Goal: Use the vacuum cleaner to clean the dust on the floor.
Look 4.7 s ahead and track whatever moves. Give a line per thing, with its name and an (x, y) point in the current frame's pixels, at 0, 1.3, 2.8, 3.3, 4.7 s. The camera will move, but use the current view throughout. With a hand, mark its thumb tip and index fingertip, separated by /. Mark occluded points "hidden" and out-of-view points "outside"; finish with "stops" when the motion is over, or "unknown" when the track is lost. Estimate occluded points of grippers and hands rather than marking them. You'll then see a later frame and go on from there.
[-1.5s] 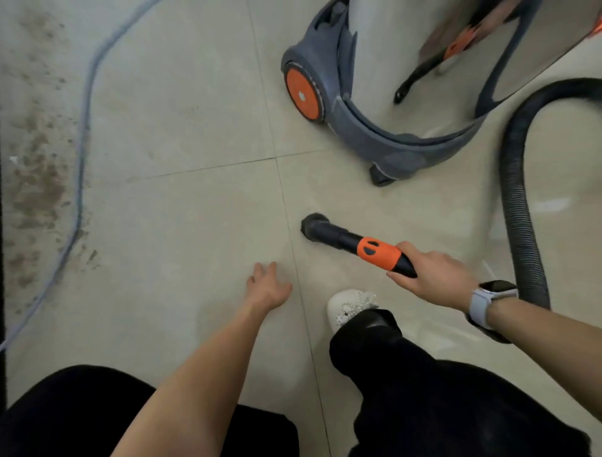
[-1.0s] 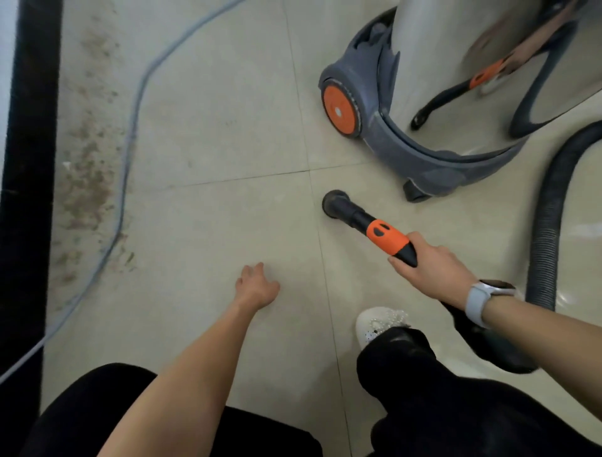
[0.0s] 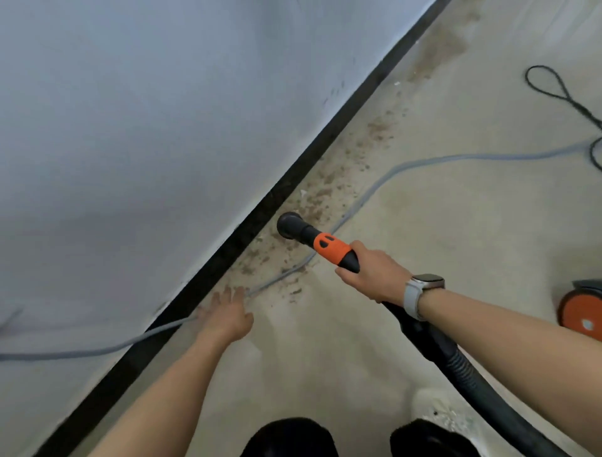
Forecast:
black and orange vacuum hose wand with round brush: (331, 248) (322, 343) (277, 404) (320, 318) (293, 331)
gray power cable: (297, 268) (323, 382) (366, 375) stops
left hand: (249, 309)/(238, 284) (210, 421)/(210, 412) outside (284, 345)/(288, 342) (275, 316)/(257, 321)
right hand: (336, 266)/(348, 257) (314, 361)/(317, 347) (278, 425)/(289, 415) (313, 331)/(325, 329) (319, 361)/(331, 346)

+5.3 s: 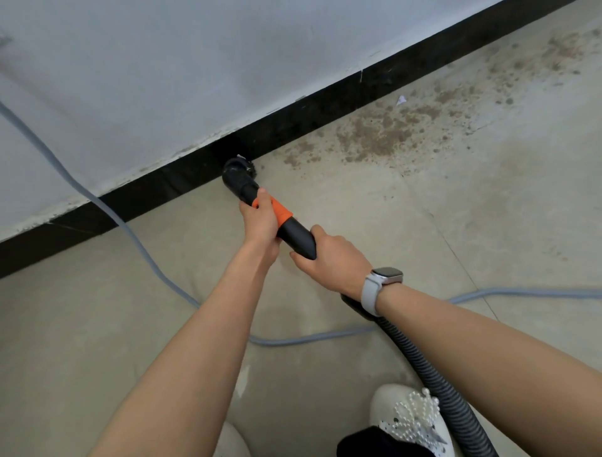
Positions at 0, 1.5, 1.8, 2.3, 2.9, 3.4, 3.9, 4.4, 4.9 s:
black and orange vacuum hose wand with round brush: (277, 212) (383, 160) (310, 206) (357, 197) (397, 171) (328, 229) (401, 201) (427, 188) (378, 239)
left hand: (263, 191)/(259, 195) (377, 140)/(368, 148) (298, 187)/(299, 195) (347, 174)/(347, 188) (392, 148)/(389, 164) (316, 207)/(319, 218) (394, 179)/(390, 191) (422, 165)/(417, 180) (367, 216)/(364, 229)
right hand: (292, 251)/(311, 245) (380, 202)/(396, 209) (321, 251)/(343, 249) (357, 240)/(375, 245) (387, 216)/(404, 227) (336, 275)/(358, 277) (395, 245)/(412, 256) (415, 232)/(429, 245) (384, 289)/(405, 295)

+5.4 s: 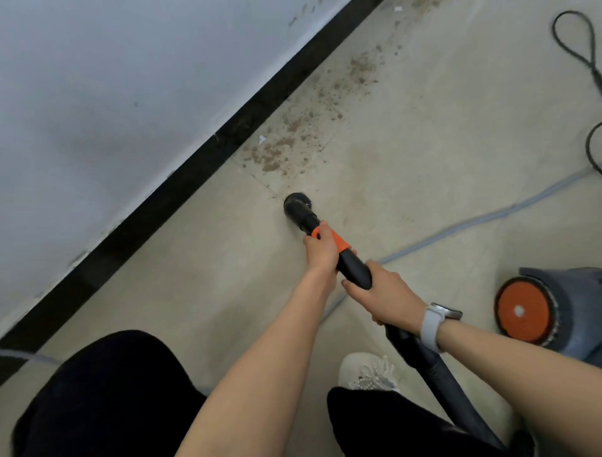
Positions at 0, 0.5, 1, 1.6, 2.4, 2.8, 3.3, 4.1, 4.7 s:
black and orange vacuum hose wand with round brush: (335, 241) (334, 227) (381, 252) (438, 268) (448, 267) (495, 285) (503, 264) (430, 215) (472, 289)
left hand: (324, 223)/(326, 234) (326, 210)/(324, 220) (374, 233)/(369, 243) (437, 251)/(422, 261) (446, 249)/(434, 257) (503, 282)/(492, 292) (510, 261)/(500, 274) (441, 211)/(435, 219) (477, 273)/(467, 275)
right hand: (341, 281)/(358, 282) (337, 265)/(352, 269) (377, 289)/(393, 299) (429, 307)/(439, 320) (436, 304)/(447, 321) (477, 317)/(476, 335) (482, 293)/(479, 309) (420, 248)/(423, 260) (464, 330)/(477, 349)

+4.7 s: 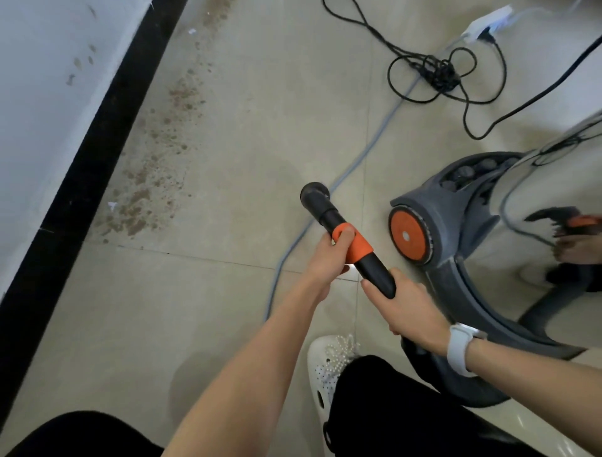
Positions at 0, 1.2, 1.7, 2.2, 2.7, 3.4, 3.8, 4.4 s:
black and orange vacuum hose wand with round brush: (353, 243) (118, 259) (132, 252) (150, 204) (160, 178) (151, 211) (145, 223) (170, 215)
left hand: (350, 227)/(348, 232) (108, 243)/(116, 247) (117, 247)/(130, 248) (137, 199)/(145, 204) (148, 170)/(155, 177) (137, 203)/(147, 209) (129, 211)/(139, 216) (161, 288)/(109, 296)
right hand: (361, 282)/(379, 291) (149, 281)/(176, 257) (157, 266)/(169, 251) (175, 214)/(188, 203) (177, 196)/(193, 190) (171, 226)/(185, 218) (153, 235)/(158, 220) (176, 228)/(184, 214)

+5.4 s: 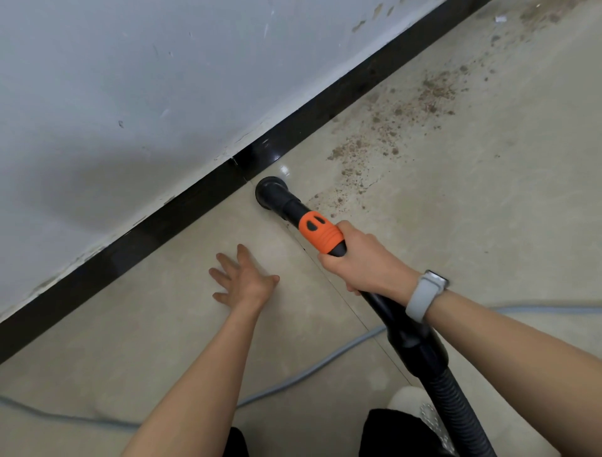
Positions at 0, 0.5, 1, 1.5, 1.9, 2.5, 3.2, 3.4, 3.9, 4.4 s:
black and orange vacuum hose wand with round brush: (321, 232) (360, 280) (352, 283) (408, 251) (377, 255) (375, 239) (492, 290) (440, 302) (529, 310) (516, 241)
left hand: (273, 276)/(237, 245) (273, 275)/(236, 245) (273, 271)/(239, 246) (304, 289)/(270, 249) (303, 290)/(261, 249) (303, 291)/(261, 246) (323, 291)/(305, 250) (331, 297)/(317, 256) (361, 290)/(346, 249) (330, 265)/(316, 220)
right hand: (320, 253)/(331, 244) (361, 306)/(372, 296) (355, 305)/(367, 294) (402, 272)/(419, 267) (374, 274)/(391, 266) (370, 259)/(385, 252) (478, 311)/(492, 309) (433, 325)/(446, 321) (508, 326)/(524, 331) (490, 256)/(503, 260)

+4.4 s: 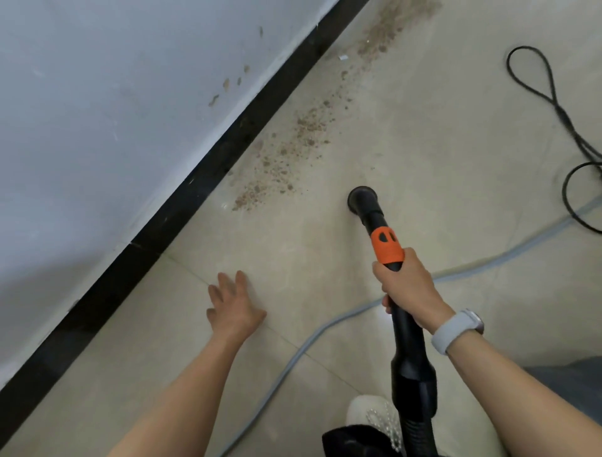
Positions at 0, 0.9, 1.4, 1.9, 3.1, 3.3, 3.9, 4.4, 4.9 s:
black and orange vacuum hose wand with round brush: (388, 245) (271, 251) (281, 211) (287, 191) (218, 267) (248, 278) (317, 286) (354, 290) (299, 258)
left hand: (260, 308)/(237, 270) (261, 304)/(224, 254) (261, 304)/(223, 255) (262, 304)/(215, 258) (211, 314)/(196, 304) (191, 329)/(195, 329) (239, 353)/(211, 325) (246, 345)/(219, 317) (239, 346)/(222, 320)
right hand: (373, 264)/(385, 263) (273, 269)/(284, 259) (281, 229)/(291, 221) (283, 209)/(294, 203) (225, 287)/(231, 276) (253, 300)/(262, 288) (317, 309)/(326, 300) (348, 315)/(357, 308) (302, 282)/(310, 272)

